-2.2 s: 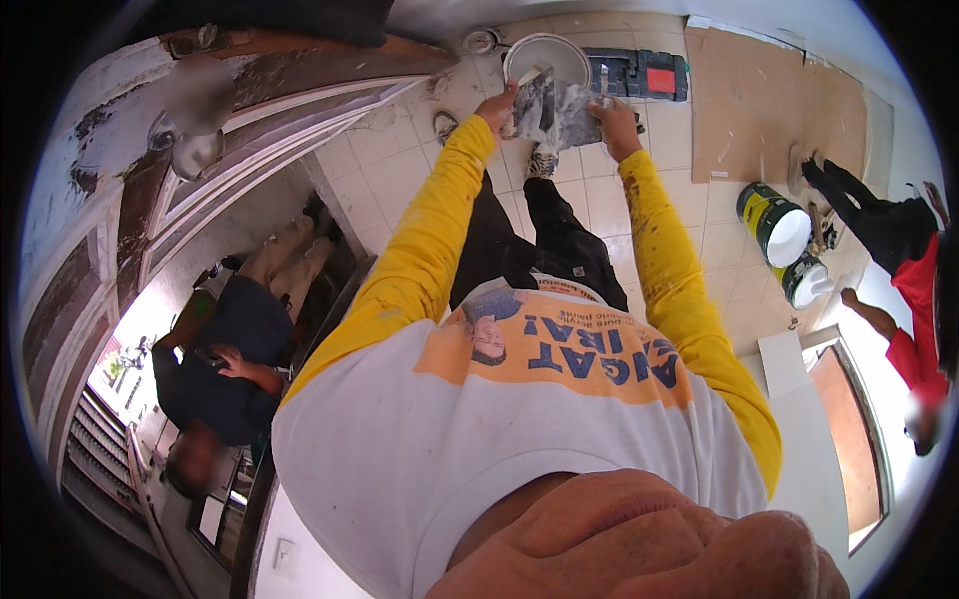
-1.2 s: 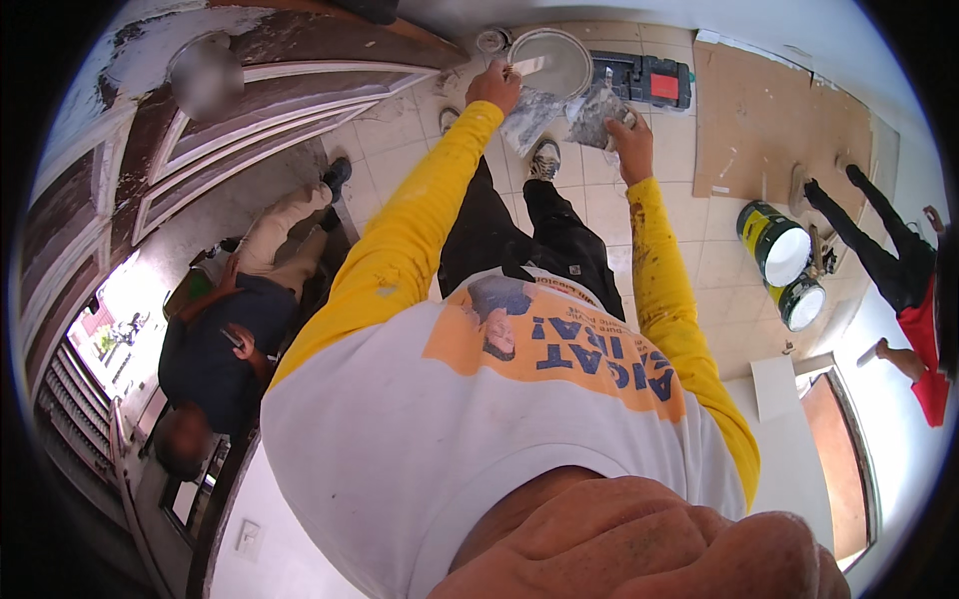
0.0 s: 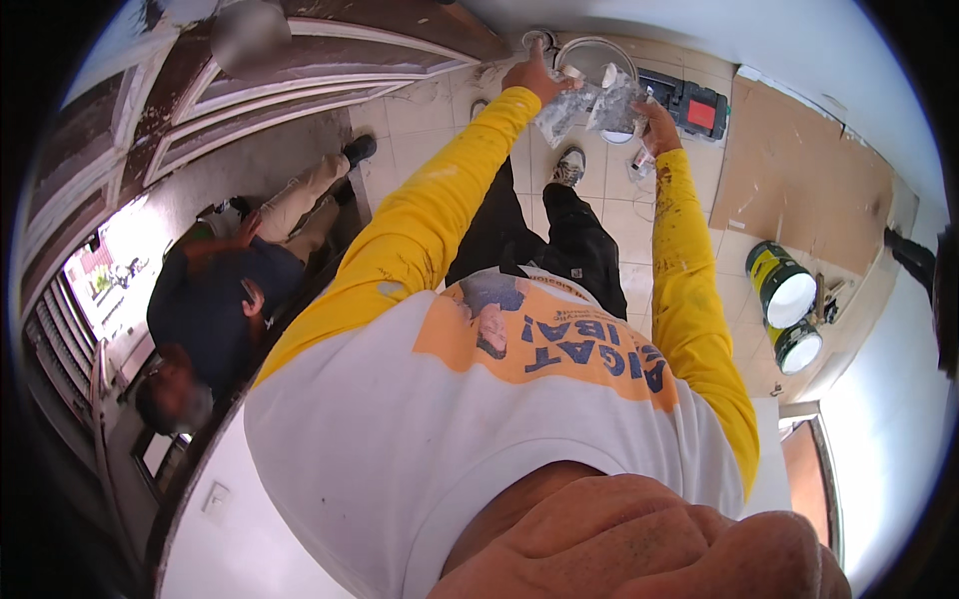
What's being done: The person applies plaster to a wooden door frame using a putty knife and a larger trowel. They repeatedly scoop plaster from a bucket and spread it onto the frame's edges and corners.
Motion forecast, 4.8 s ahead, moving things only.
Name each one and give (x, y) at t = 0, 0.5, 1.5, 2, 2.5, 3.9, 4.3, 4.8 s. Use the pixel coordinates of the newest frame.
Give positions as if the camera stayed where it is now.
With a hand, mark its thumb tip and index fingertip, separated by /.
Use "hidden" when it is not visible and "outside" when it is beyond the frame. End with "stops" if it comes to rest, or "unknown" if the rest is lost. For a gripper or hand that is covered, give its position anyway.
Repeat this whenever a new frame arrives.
plaster-smeared metal scraper blade: (560, 114) (575, 73) (365, 106) (369, 155) (355, 191) (330, 138) (297, 136) (228, 183)
darker metal scraper blade: (616, 105) (616, 85) outside (428, 44) (378, 137) (345, 59) (316, 71) (203, 116)
left hand: (574, 86)/(543, 59) (563, 57)/(573, 60) (310, 94)/(347, 69) (299, 145)/(334, 113) (295, 186)/(327, 152) (313, 163)/(287, 128) (304, 150)/(255, 127) (206, 209)/(200, 175)
right hand: (633, 103)/(628, 94) (630, 106)/(612, 84) (603, 48)/outside (441, 80)/(441, 54) unknown

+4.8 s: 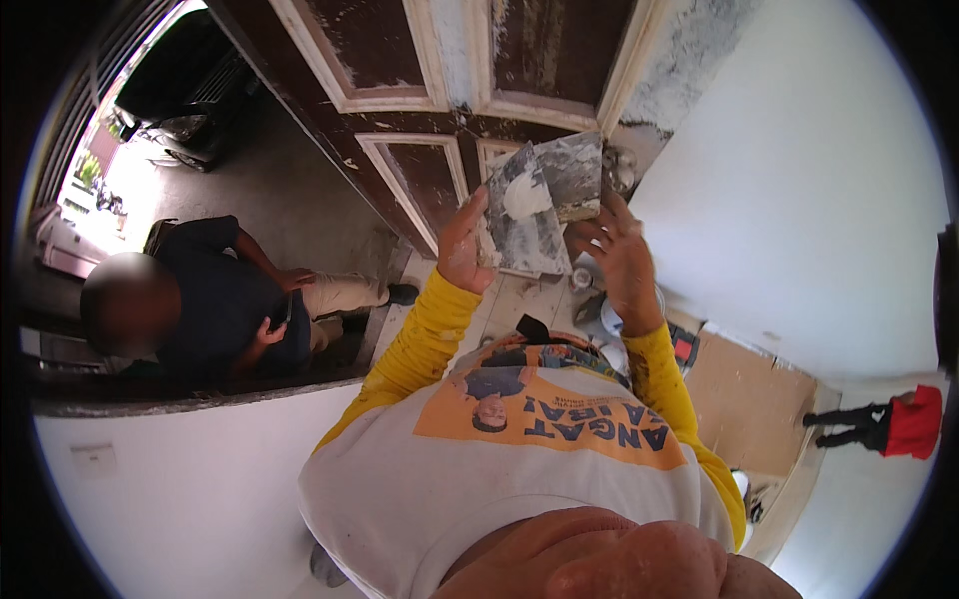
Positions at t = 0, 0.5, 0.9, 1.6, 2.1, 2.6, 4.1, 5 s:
plaster-smeared metal scraper blade: (518, 216) (508, 181) (565, 135) (377, 75) (373, 53) (377, 52) (388, 59) (378, 54)
darker metal scraper blade: (571, 175) (603, 197) (571, 194) hidden hidden hidden hidden hidden
left hand: (482, 210)/(491, 189) (476, 169)/(491, 158) (571, 125)/(563, 116) (355, 53)/(371, 44) (344, 41)/(359, 35) (350, 42)/(367, 33) (357, 53)/(373, 44) (344, 47)/(365, 37)
right hand: (637, 221)/(616, 195) (610, 234)/(607, 196) (573, 237)/(561, 195) unknown

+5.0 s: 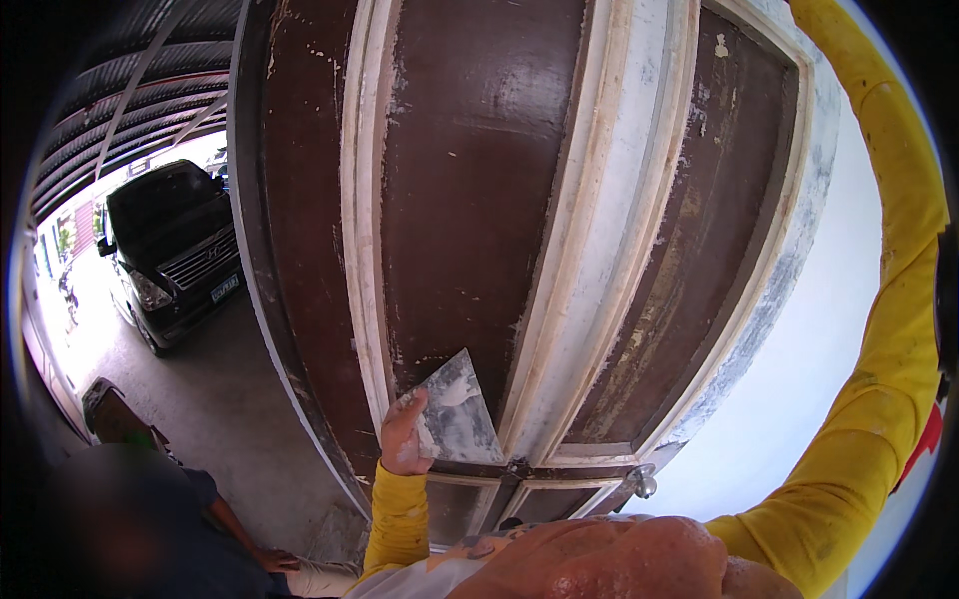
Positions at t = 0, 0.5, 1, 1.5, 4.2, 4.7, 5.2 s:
plaster-smeared metal scraper blade: (456, 412) (454, 414) (450, 415) (477, 417) (476, 347) stops
left hand: (416, 393)/(436, 383) (418, 397)/(437, 388) (419, 396)/(434, 386) (445, 414)/(458, 392) (429, 351)/(459, 323) (430, 353)/(458, 330) (432, 353)/(461, 332)

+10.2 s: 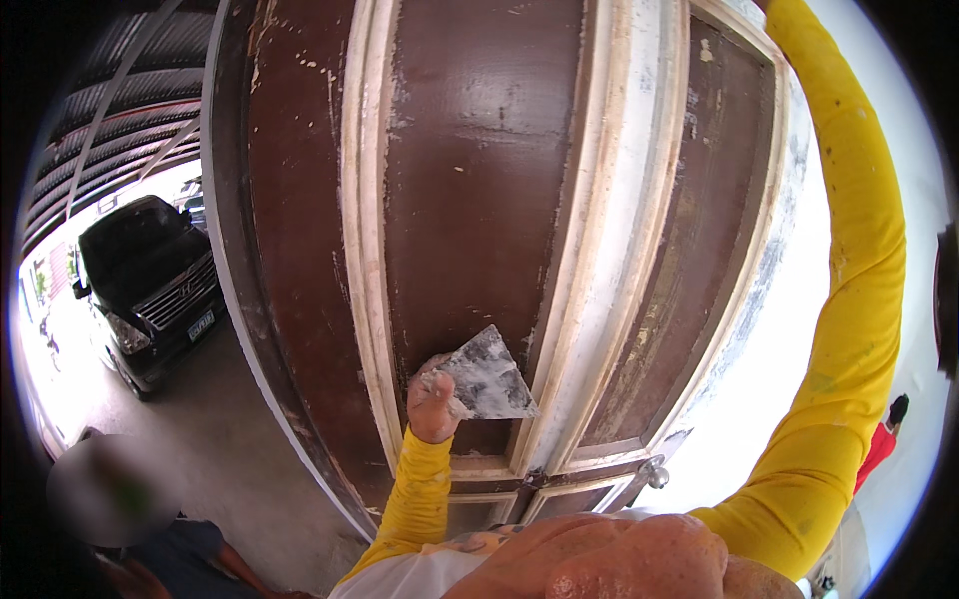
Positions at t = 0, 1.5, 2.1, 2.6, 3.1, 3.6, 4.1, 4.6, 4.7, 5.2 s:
plaster-smeared metal scraper blade: (485, 379) (688, 547) (651, 571) (641, 589) (644, 578) (647, 568) (657, 572) (666, 577) (665, 576) (670, 552)
darker metal scraper blade: hidden (714, 553) (723, 578) (745, 588) (734, 595) (731, 589) (675, 563) (657, 562) (659, 563) (710, 538)
flat wooden mixing stick: hidden hidden (657, 546) (657, 546) (660, 545) (663, 544) (665, 543) (672, 545) (671, 544) (692, 544)
left hand: (439, 383)/(459, 353) (671, 557)/(676, 535) (643, 558)/(644, 559) (642, 560)/(628, 558) (637, 550)/(628, 547) (644, 551)/(633, 552) (660, 545)/(646, 550) (671, 547)/(657, 553) (671, 546)/(654, 553) (664, 541)/(666, 544)
right hand: outside (729, 550)/(717, 534) (730, 581)/(727, 575) (748, 587)/(748, 580) (738, 596)/(735, 592) (735, 588)/(731, 585) (679, 559)/(674, 560) (664, 559)/(661, 558) (668, 555)/(665, 556) (717, 541)/(709, 532)

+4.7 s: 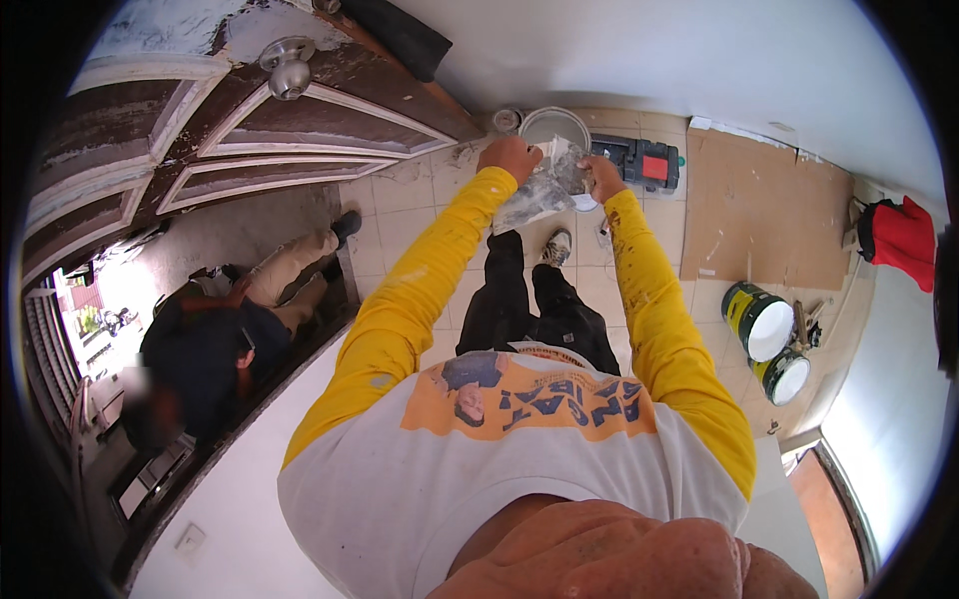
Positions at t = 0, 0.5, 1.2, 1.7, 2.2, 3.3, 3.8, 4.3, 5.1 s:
plaster-smeared metal scraper blade: (530, 202) (529, 167) (473, 126) (511, 233) (545, 215) (315, 196) (289, 224) (278, 236) (297, 229)
darker metal scraper blade: (566, 168) (590, 166) (668, 137) (671, 188) (810, 265) (477, 174) outside outside outside
flat wooden mixing stick: (544, 148) (540, 168) (530, 223) hidden hidden hidden hidden hidden hidden
left hand: (542, 152)/(521, 157) (510, 144)/(526, 148) (423, 111)/(457, 89) (498, 184)/(539, 190) (500, 153)/(557, 158) (305, 221)/(308, 184) (284, 246)/(286, 212) (275, 258)/(273, 229) (294, 249)/(291, 222)
right hand: (581, 160)/(579, 159) (604, 179)/(591, 153) (684, 174)/(690, 122) (713, 187)/(709, 187) (825, 303)/(831, 254) (544, 180)/(513, 152) (333, 27)/(269, 44) (310, 13)/(266, 24) outside

